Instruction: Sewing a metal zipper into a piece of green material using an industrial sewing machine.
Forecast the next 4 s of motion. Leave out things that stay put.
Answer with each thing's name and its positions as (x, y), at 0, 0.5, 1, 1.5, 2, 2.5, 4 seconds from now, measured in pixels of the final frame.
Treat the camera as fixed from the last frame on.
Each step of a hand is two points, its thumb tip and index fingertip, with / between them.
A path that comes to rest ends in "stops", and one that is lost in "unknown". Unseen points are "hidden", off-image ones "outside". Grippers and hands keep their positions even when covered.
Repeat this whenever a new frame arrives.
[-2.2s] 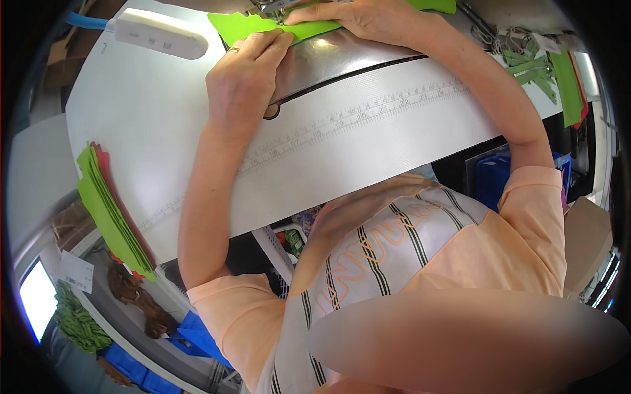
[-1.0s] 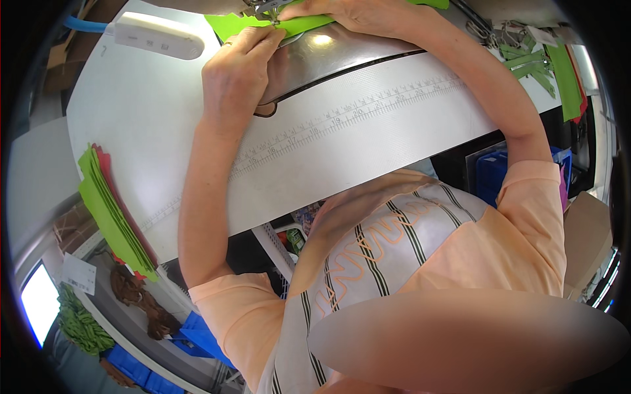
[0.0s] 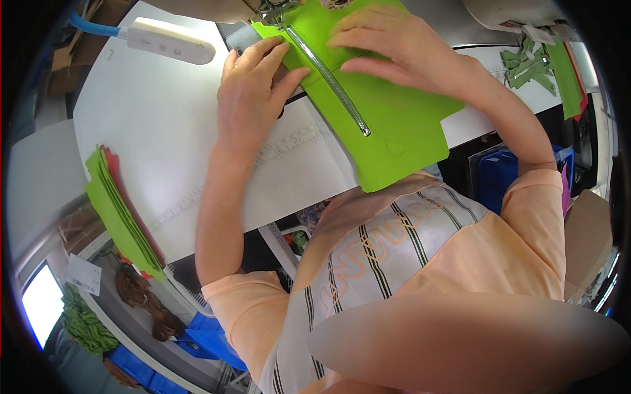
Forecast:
left hand: (306, 69)/(285, 46) (310, 76)/(295, 49) (315, 78)/(300, 48) (322, 84)/(301, 47) (313, 78)/(299, 43) (314, 79)/(297, 44) (298, 99)/(293, 67)
right hand: (357, 73)/(344, 50) (400, 84)/(387, 52) (315, 70)/(301, 14) (318, 72)/(301, 13) (316, 66)/(312, 16) (311, 64)/(298, 4) (356, 76)/(338, 24)

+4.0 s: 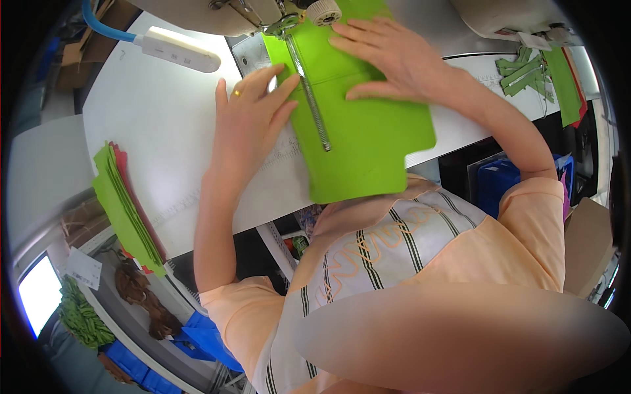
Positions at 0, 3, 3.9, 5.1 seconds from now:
green panel with metal zipper: (355, 102) (292, 172) (298, 169) (288, 181)
left hand: (297, 106)/(294, 77) (260, 138)/(261, 124) (268, 136)/(269, 108) (449, 219)/(459, 188)

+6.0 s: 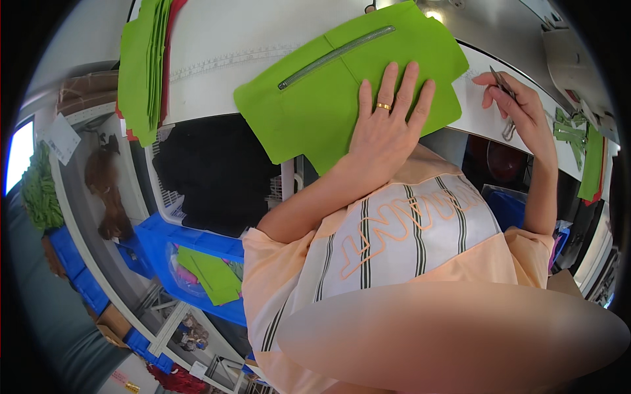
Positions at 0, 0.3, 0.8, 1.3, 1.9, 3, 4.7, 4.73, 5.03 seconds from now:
green panel with metal zipper: (347, 87) (356, 79) (363, 76) (363, 78) (363, 78) (365, 77) (384, 91) (388, 93) (389, 93)
metal thread snips: (504, 86) (473, 58) (461, 62) (455, 58) (452, 58) (484, 46) (512, 66) stops
left hand: (415, 122)/(430, 89) (385, 137)/(413, 108) (407, 101)/(403, 61) (402, 101)/(411, 66) (402, 100)/(415, 68) (399, 85)/(410, 53) (370, 75)/(369, 71) (380, 73)/(379, 69) (385, 68)/(374, 73)
right hand: (494, 93)/(477, 82) (466, 64)/(459, 46) (453, 74)/(455, 55) (447, 73)/(449, 55) (449, 72)/(446, 52) (468, 56)/(474, 33) (424, 58)/(423, 49) (425, 62)/(424, 53) (442, 67)/(452, 64)

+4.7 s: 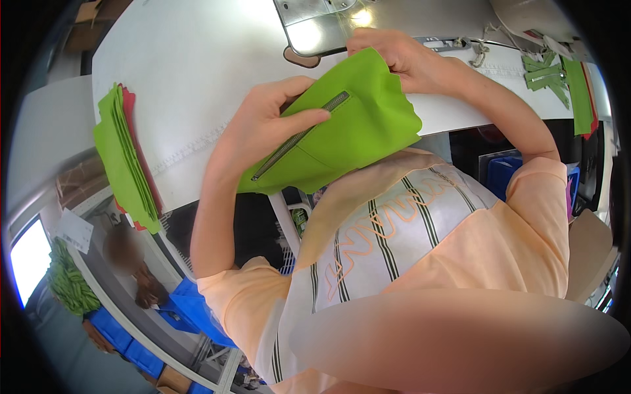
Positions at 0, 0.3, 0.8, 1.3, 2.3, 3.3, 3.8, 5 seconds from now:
green panel with metal zipper: (337, 128) (340, 126) (344, 124) (355, 127) (349, 110) (284, 59) (382, 116) (391, 97)
left hand: (321, 113)/(322, 107) (325, 105)/(319, 112) (324, 107)/(325, 104) (342, 106)/(338, 112) (303, 86)/(310, 74) (257, 142)/(230, 82) (302, 86)/(302, 55) (346, 107)/(344, 91)
right hand: (364, 78)/(360, 68) (382, 77)/(393, 66) (387, 47)/(405, 49) (380, 3)/(404, 28) (401, 60)/(391, 55) (335, 122)/(309, 73) (433, 78)/(412, 76) (388, 33)/(396, 42)

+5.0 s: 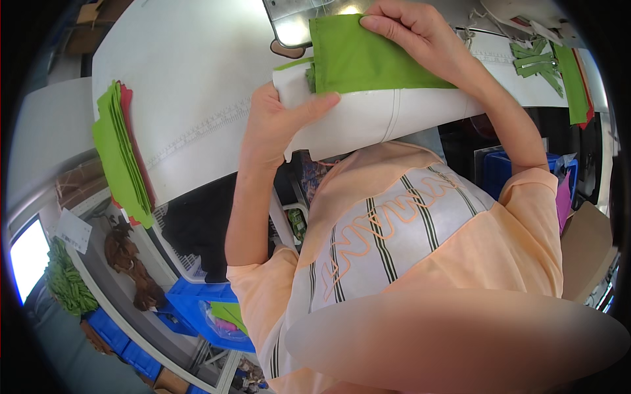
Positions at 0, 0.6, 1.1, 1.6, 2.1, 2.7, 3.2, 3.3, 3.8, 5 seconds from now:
green panel with metal zipper: (375, 84) (366, 89) (370, 83) (369, 90) (367, 92) (370, 92) (368, 91) (369, 91) (368, 89) (247, 108)
left hand: (330, 95)/(329, 81) (323, 87)/(327, 80) (329, 98)/(333, 94) (327, 90)/(330, 84) (326, 90)/(328, 86) (332, 92)/(335, 87) (326, 88)/(331, 83) (328, 89)/(332, 84) (313, 78)/(312, 76) (281, 179)/(277, 155)
right hand: (369, 22)/(378, 31) (359, 86)/(356, 78) (357, 99)/(353, 95) (365, 83)/(366, 78) (360, 85)/(361, 79) (350, 90)/(353, 86) (356, 83)/(357, 79) (352, 85)/(352, 79) (366, 66)/(362, 56) (340, 53)/(321, 41)

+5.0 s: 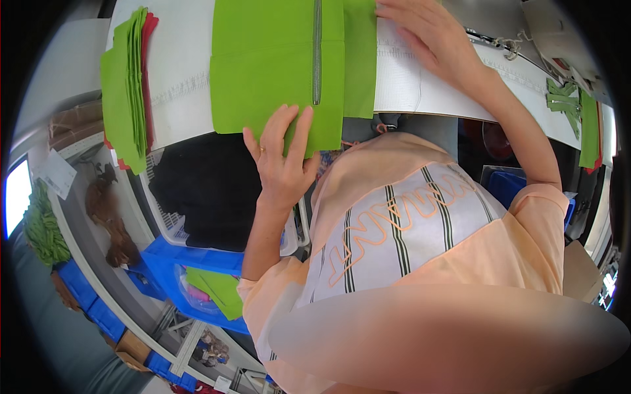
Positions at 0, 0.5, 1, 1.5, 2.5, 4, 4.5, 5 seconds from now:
green panel with metal zipper: (288, 59) (287, 69) (309, 7) outside outside outside stops
metal thread snips: (480, 37) (480, 37) (480, 37) (478, 40) (475, 45) (420, 15) (422, 18) outside
left hand: (301, 144)/(306, 117) (295, 135)/(308, 114) (329, 57)/(346, 33) (362, 36)/(377, 16) (373, 36)/(392, 14) (379, 30)/(392, 17) (381, 30)/(392, 18) (375, 31)/(396, 16)
right hand: (399, 33)/(385, 16) (375, 110)/(344, 78) (402, 20)/(378, 5) (411, 11)/outside (503, 59)/(497, 34) (435, 26)/outside (435, 31)/outside (443, 15)/outside

